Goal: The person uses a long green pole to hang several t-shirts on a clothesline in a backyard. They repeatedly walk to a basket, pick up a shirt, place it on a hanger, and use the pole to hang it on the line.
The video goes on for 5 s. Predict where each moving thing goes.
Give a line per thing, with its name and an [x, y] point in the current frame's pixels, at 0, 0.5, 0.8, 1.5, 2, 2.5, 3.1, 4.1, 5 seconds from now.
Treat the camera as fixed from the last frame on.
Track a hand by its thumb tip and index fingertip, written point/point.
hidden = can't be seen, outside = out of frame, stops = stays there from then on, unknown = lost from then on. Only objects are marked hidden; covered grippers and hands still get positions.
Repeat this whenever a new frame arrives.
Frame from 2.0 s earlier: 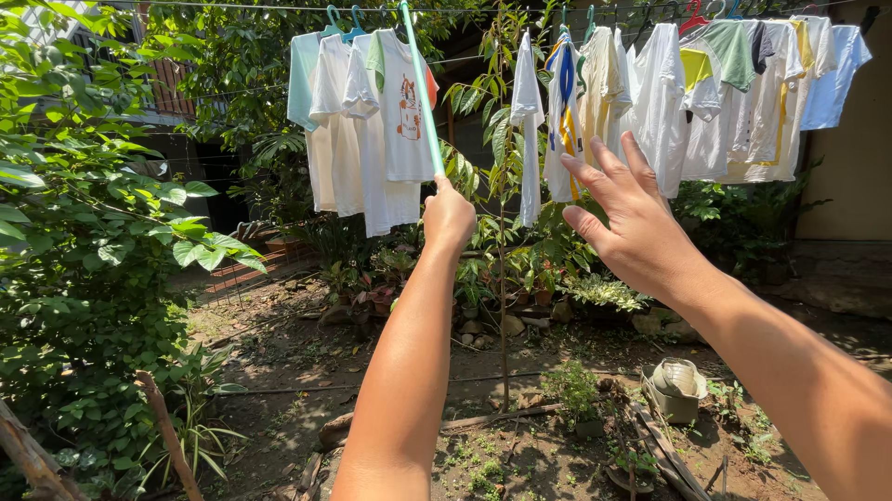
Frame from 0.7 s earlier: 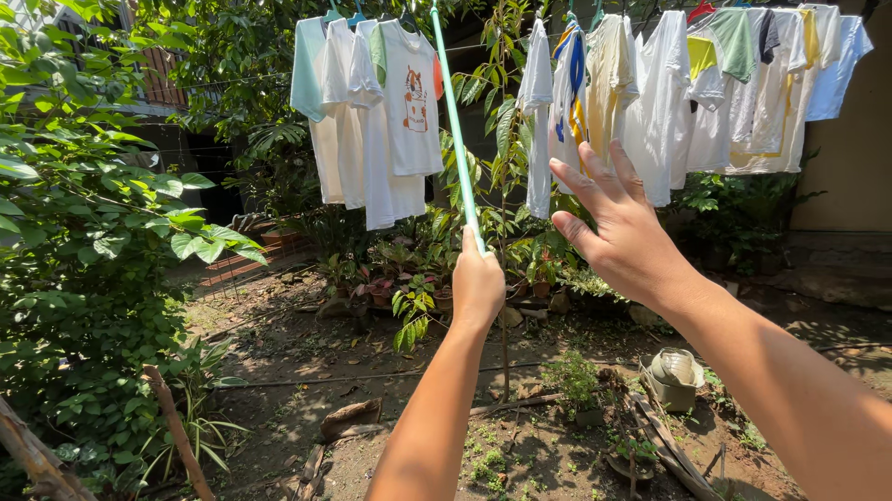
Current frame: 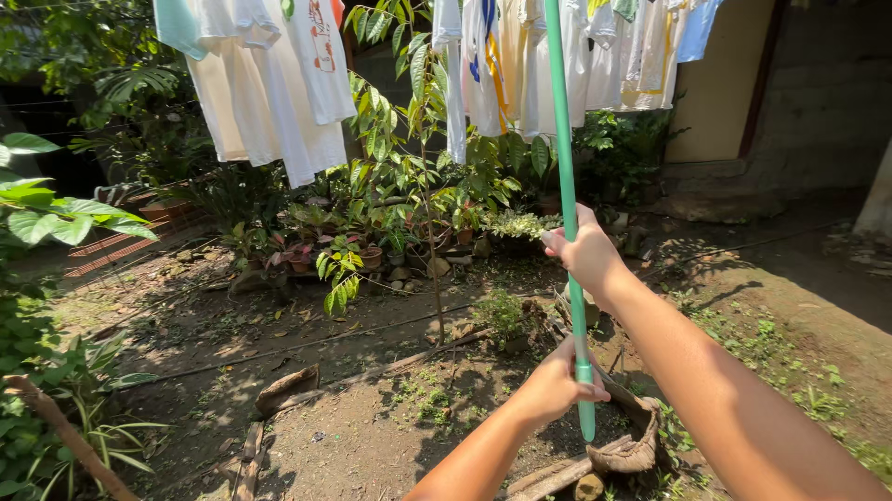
long green forked pole: [569, 216] [725, 384] outside hidden hidden hidden hidden hidden outside
left hand: [599, 395]/[592, 365] outside outside outside unknown
right hand: [545, 236]/[565, 209] [705, 418]/[700, 419] outside unknown

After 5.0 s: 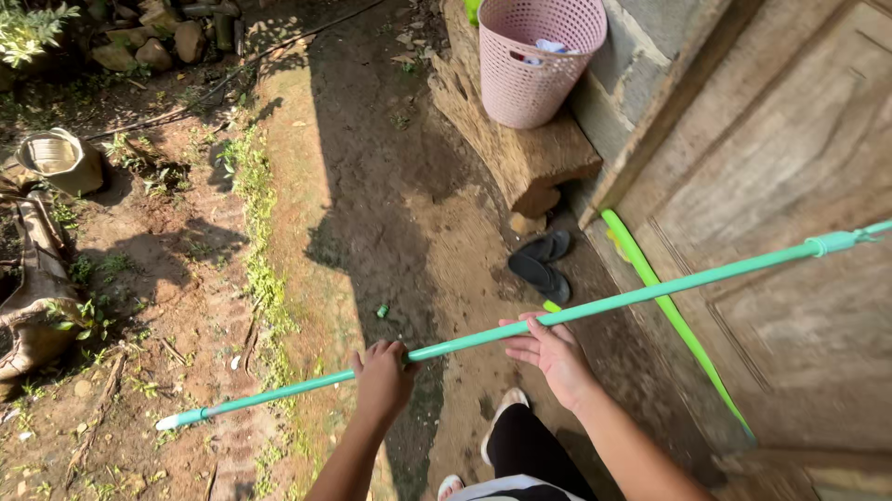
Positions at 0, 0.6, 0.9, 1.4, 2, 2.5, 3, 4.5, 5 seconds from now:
long green forked pole: [523, 327] [469, 128] [426, 56] outside outside outside outside outside outside
left hand: [417, 363]/[406, 355] [407, 219]/[397, 225] [381, 157]/[369, 161] [348, 17]/[337, 23] outside outside outside outside [258, 34]/[263, 47]
right hand: [538, 320]/[526, 320] [453, 131]/[446, 139] [407, 69]/[402, 75] outside outside outside outside outside outside

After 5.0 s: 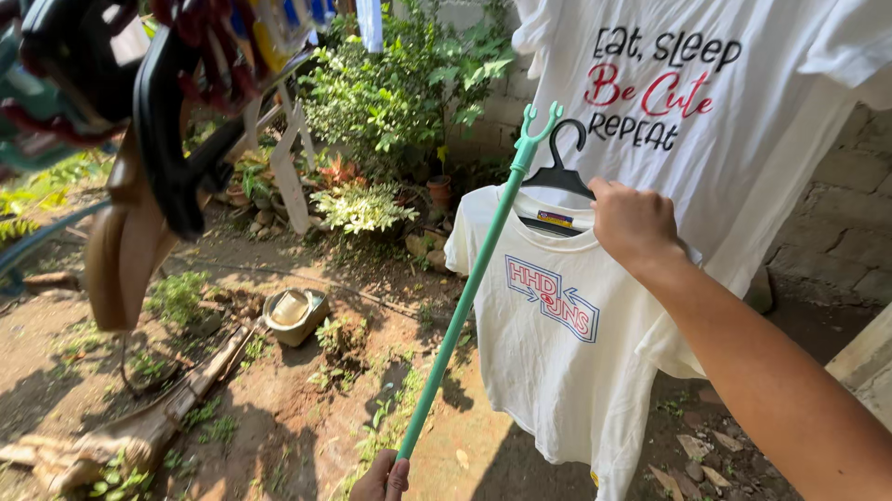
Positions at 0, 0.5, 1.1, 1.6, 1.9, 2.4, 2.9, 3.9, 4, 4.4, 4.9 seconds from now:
long green forked pole: [474, 283] [428, 426] outside outside outside hidden hidden hidden hidden hidden hidden
cream HHD JNS t-shirt on black hanger: [564, 327] [537, 414] [411, 479] outside outside outside hidden hidden hidden hidden outside
left hand: [401, 459]/[400, 471] outside outside outside unknown
right hand: [595, 205]/[597, 194] [550, 346]/[547, 328] outside outside outside unknown

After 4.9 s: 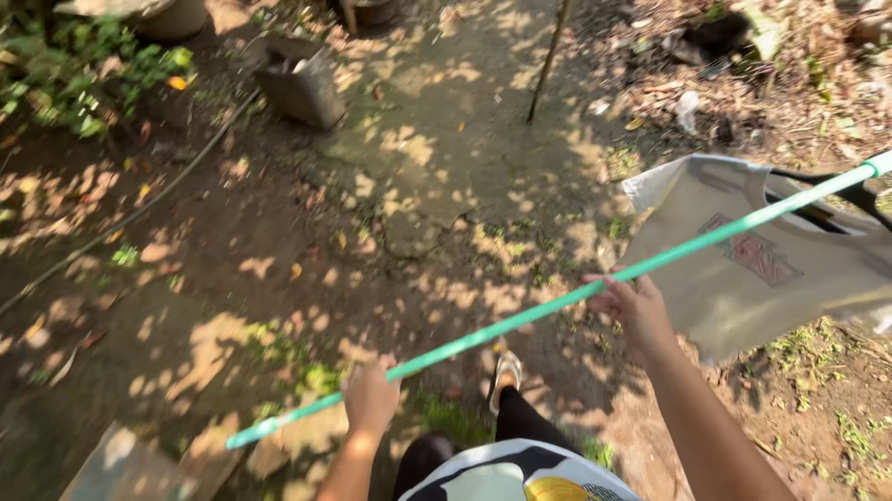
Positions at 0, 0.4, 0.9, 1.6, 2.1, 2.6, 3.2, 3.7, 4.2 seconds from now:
long green forked pole: [557, 303] [640, 187] [726, 79] outside outside outside outside outside outside
cream HHD JNS t-shirt on black hanger: [753, 262] [815, 144] [886, 2] outside outside outside outside outside outside
left hand: [399, 372]/[393, 365] [481, 242]/[470, 240] [572, 121]/[555, 124] [659, 44]/[649, 50] [759, 4]/[741, 14] outside outside outside outside
right hand: [612, 278]/[611, 271] [678, 163]/[677, 165] [690, 70]/[690, 73] outside outside outside outside outside outside

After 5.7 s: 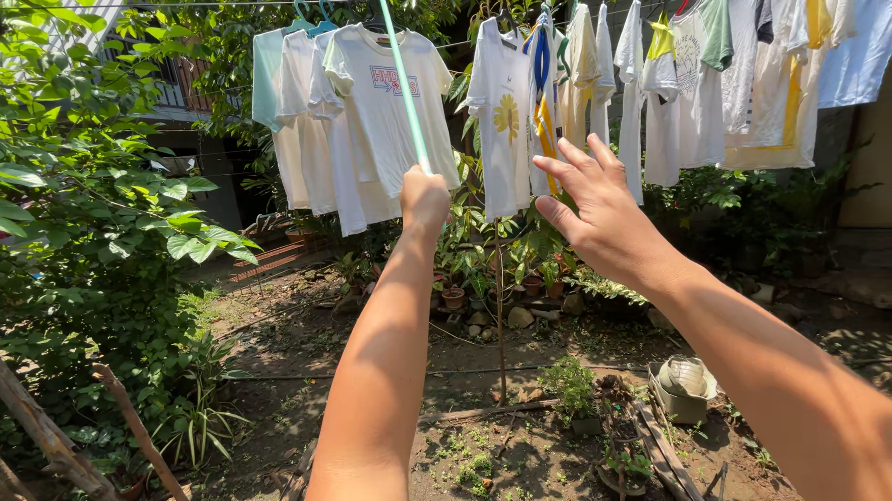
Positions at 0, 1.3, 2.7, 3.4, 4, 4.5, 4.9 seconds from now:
long green forked pole: [406, 88] [444, 153] [413, 127] [539, 315] outside hidden hidden
cream HHD JNS t-shirt on black hanger: [396, 109] [406, 130] [406, 130] [406, 130] hidden hidden hidden
left hand: [435, 177]/[437, 177] [461, 227]/[463, 224] [423, 187]/[424, 192] [576, 476]/[573, 456] outside outside unknown
right hand: [539, 207]/[539, 161] [514, 214]/[513, 170] [529, 231]/[532, 184] [563, 393]/[597, 350] outside unknown

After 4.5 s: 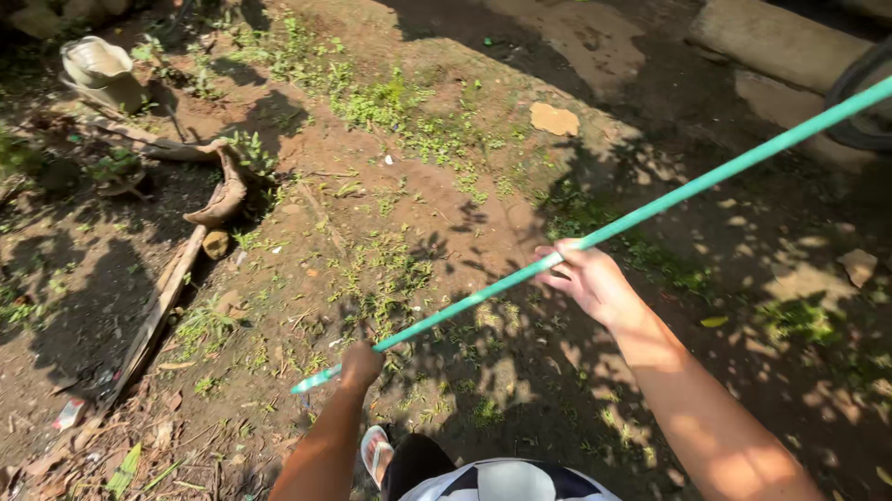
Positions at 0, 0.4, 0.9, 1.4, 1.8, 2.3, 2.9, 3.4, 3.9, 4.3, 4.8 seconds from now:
long green forked pole: [585, 242] [683, 349] [699, 287] [753, 215] [804, 130] [826, 77] [804, 14] outside outside outside outside
left hand: [386, 356]/[377, 351] [521, 337]/[516, 324] [550, 254]/[544, 249] [617, 193]/[613, 179] [675, 149]/[669, 141] [717, 101]/[705, 99] [723, 48]/[712, 50] [657, 19]/[648, 19] outside outside outside
right hand: [563, 247]/[555, 251] [691, 339]/[678, 334] [801, 294]/[783, 287] [846, 217]/[824, 216] [867, 103]/[841, 110] [878, 46]/[849, 56] outside outside outside outside outside

